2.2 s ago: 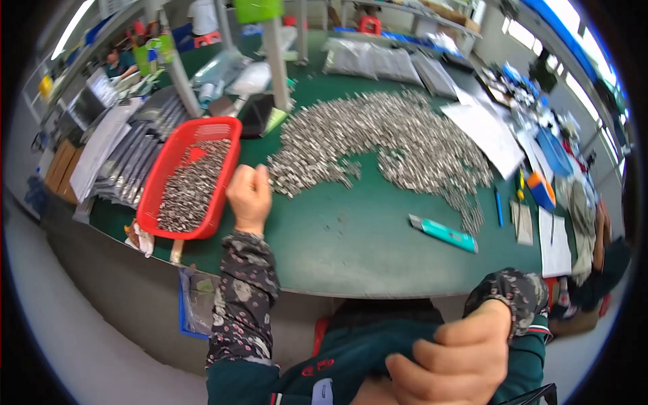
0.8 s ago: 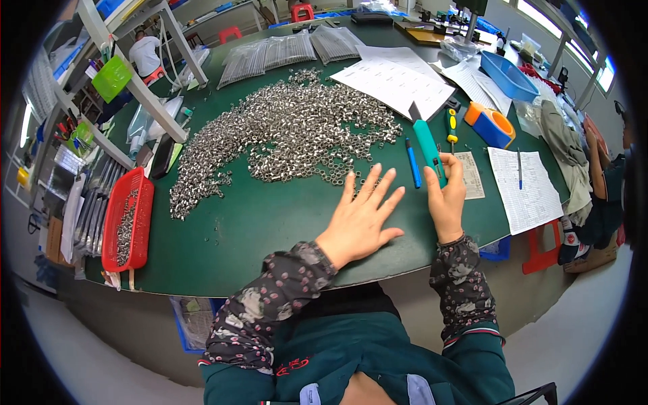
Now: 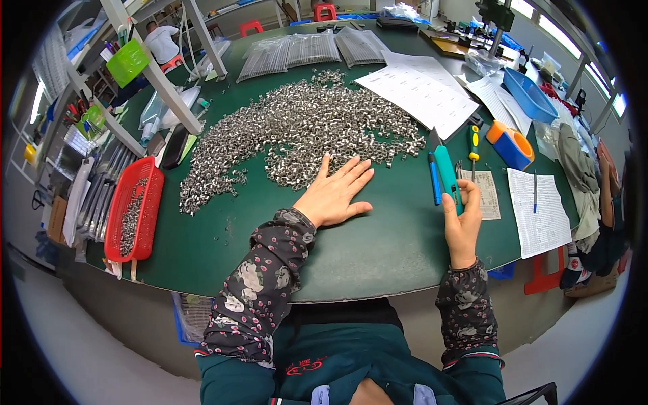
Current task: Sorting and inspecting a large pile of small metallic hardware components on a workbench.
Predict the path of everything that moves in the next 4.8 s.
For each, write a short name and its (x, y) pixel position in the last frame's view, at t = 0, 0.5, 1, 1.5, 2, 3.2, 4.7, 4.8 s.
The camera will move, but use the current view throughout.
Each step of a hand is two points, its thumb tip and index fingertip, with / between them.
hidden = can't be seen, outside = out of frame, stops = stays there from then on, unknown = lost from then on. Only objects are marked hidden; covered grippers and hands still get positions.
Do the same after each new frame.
teal utility knife: (446, 171) (444, 175) (410, 131) (367, 154) (327, 208) stops
small metal ring: hidden hidden (318, 209) (269, 179) (284, 185) (286, 188) stops
right hand: (446, 195)/(458, 184) (443, 197)/(455, 186) (401, 163)/(412, 151) (371, 180)/(375, 167) (344, 223)/(338, 206) (343, 219)/(338, 200) stops

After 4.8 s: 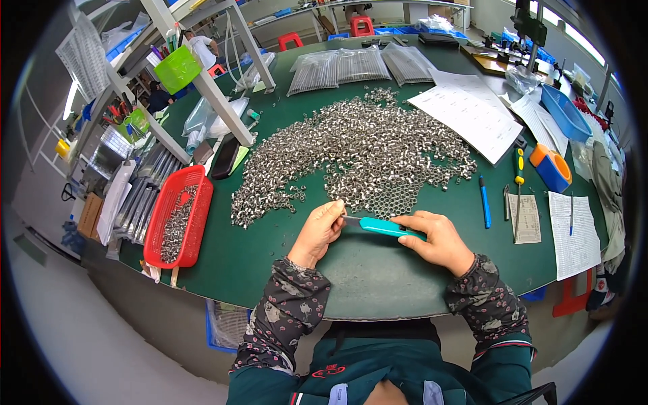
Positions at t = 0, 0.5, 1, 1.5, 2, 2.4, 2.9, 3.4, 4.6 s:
teal utility knife: (383, 226) (383, 224) (384, 221) (386, 217) (385, 217) (389, 213) (384, 227) (383, 221) (384, 218)
small metal ring: (344, 210) (345, 223) (347, 224) (342, 203) (344, 208) (333, 197) (332, 195) (341, 202) (340, 202)
left hand: (338, 200)/(341, 217) (344, 211)/(333, 228) (347, 214)/(336, 231) (338, 204)/(339, 198) (339, 208)/(344, 205) (325, 196)/(333, 195) (326, 197)/(334, 190) (335, 201)/(342, 196) (333, 199)/(342, 197)
right hand: (401, 241)/(395, 221) (411, 233)/(402, 213) (420, 220)/(401, 209) (405, 235)/(402, 213) (405, 234)/(401, 210) (416, 228)/(412, 207) (407, 244)/(404, 221) (402, 238)/(400, 220) (403, 236)/(402, 215)

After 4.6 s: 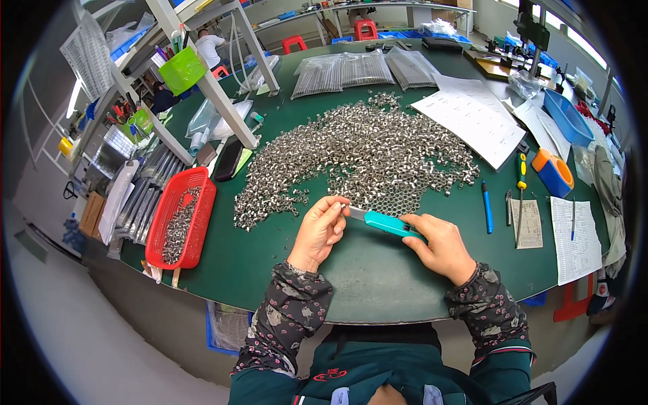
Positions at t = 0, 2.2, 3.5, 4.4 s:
teal utility knife: (387, 223) (387, 220) (405, 198) (392, 218)
small metal ring: hidden hidden (381, 227) (346, 204)
left hand: (336, 203)/(346, 201) (337, 204)/(346, 212) (378, 231)/(376, 229) (338, 204)/(346, 201)
right hand: (406, 240)/(405, 220) (409, 239)/(408, 220) (421, 220)/(424, 199) (410, 235)/(409, 215)

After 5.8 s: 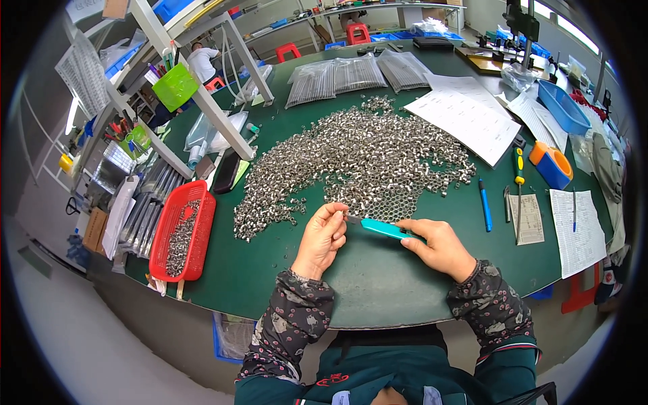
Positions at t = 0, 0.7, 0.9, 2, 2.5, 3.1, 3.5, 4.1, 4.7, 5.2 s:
teal utility knife: (384, 229) (384, 229) (384, 228) (382, 229) (383, 230) (385, 233) (388, 227) (386, 224) (386, 221) (394, 255)
small metal ring: (345, 214) (345, 216) (344, 216) (343, 217) (343, 218) (347, 232) (347, 221) (345, 213) (346, 215) (335, 205)
left hand: (339, 214)/(343, 208) (339, 212)/(347, 214) (338, 211)/(346, 214) (338, 209)/(345, 221) (338, 210)/(343, 225) (347, 221)/(342, 237) (340, 214)/(347, 221) (341, 213)/(343, 207) (340, 214)/(345, 210) (328, 207)/(335, 203)
right hand: (403, 243)/(399, 225) (404, 242)/(399, 224) (405, 242)/(400, 225) (405, 242)/(401, 224) (407, 243)/(402, 224) (412, 242)/(404, 223) (416, 235)/(409, 217) (406, 239)/(401, 222) (412, 233)/(409, 212) (418, 260)/(410, 244)

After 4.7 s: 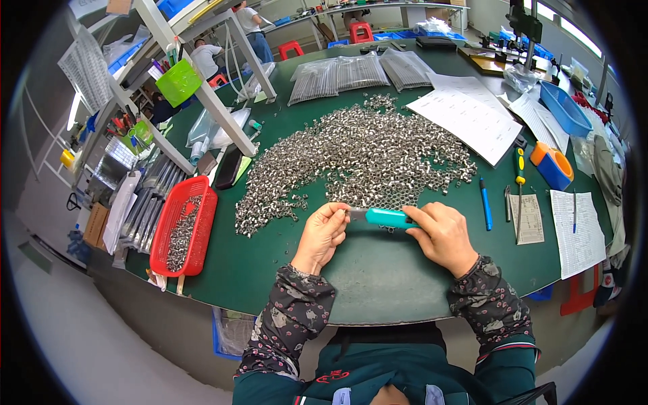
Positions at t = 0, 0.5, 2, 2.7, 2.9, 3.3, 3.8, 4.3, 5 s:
teal utility knife: (388, 218) (395, 252) (388, 224) (390, 215) (384, 226) (389, 217) (387, 224) stops
small metal ring: (347, 212) (336, 202) (344, 208) (339, 206) (340, 207) (343, 206) stops
left hand: (342, 211)/(347, 207) (330, 204)/(337, 199) (339, 209)/(341, 203) (334, 206)/(342, 206) (334, 206)/(342, 206) (336, 206)/(343, 204) (343, 210)/(348, 202) stops
right hand: (413, 231)/(410, 209) (419, 258)/(411, 242) (407, 238)/(403, 226) (408, 234)/(407, 218) (403, 241)/(400, 225) (408, 234)/(405, 219) (406, 240)/(403, 223) stops

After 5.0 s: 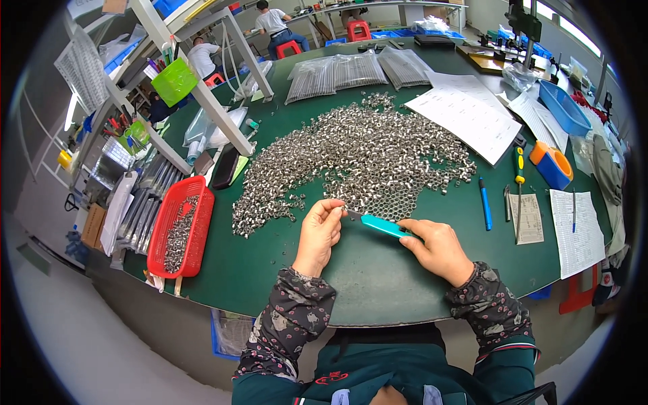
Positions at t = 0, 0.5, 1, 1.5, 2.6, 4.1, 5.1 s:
teal utility knife: (384, 225) (386, 215) (385, 225) (383, 225) (392, 210) (382, 228) (386, 219)
small metal ring: hidden hidden hidden hidden (353, 215) (344, 211) (341, 207)
left hand: (340, 209)/(342, 204) (337, 211)/(343, 207) (336, 209)/(342, 205) (339, 209)/(345, 212) (352, 220)/(350, 218) (336, 205)/(344, 208) (335, 203)/(344, 208)
right hand: (403, 240)/(402, 226) (409, 235)/(407, 214) (404, 241)/(402, 223) (406, 240)/(404, 220) (410, 229)/(411, 210) (401, 242)/(398, 226) (406, 236)/(406, 215)

